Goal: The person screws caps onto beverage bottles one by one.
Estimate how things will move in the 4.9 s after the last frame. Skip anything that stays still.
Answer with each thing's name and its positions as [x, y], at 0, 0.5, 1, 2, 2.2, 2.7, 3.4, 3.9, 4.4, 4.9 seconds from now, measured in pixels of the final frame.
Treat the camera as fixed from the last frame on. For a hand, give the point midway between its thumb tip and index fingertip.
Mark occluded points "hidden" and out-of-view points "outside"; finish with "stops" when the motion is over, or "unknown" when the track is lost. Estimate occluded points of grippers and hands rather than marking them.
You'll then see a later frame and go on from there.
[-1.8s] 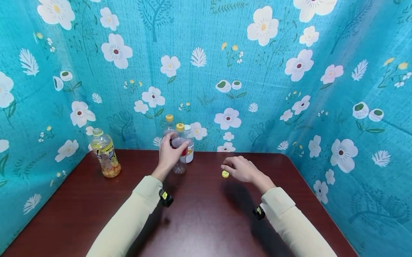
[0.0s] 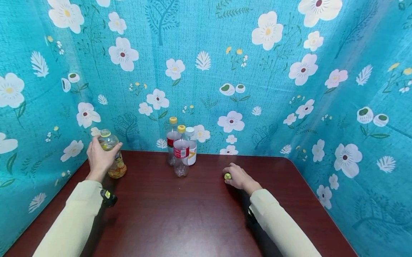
yellow-labeled plastic bottle: [112, 155] [128, 158] [142, 163] [156, 167] [160, 168] [166, 170] [187, 173] [195, 173] [203, 175] [204, 176]
yellow bottle cap: [228, 176] [228, 177] [228, 177] [230, 175] [229, 172] [229, 164] [222, 153] [215, 149] [212, 150] [212, 152]
left hand: [111, 138] [131, 140] [148, 145] [163, 151] [167, 152] [174, 155] [197, 158] [205, 159] [214, 162] [215, 163]
right hand: [227, 178] [229, 179] [230, 179] [232, 177] [231, 173] [230, 167] [221, 155] [215, 151] [213, 153] [213, 155]

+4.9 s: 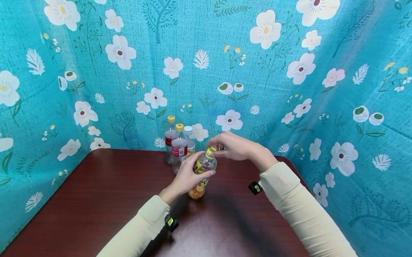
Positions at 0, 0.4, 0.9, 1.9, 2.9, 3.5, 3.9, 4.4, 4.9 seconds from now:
right hand: [211, 154] [212, 154] [220, 150] [220, 153] [217, 159] [213, 160] [212, 160] [214, 157] [209, 161]

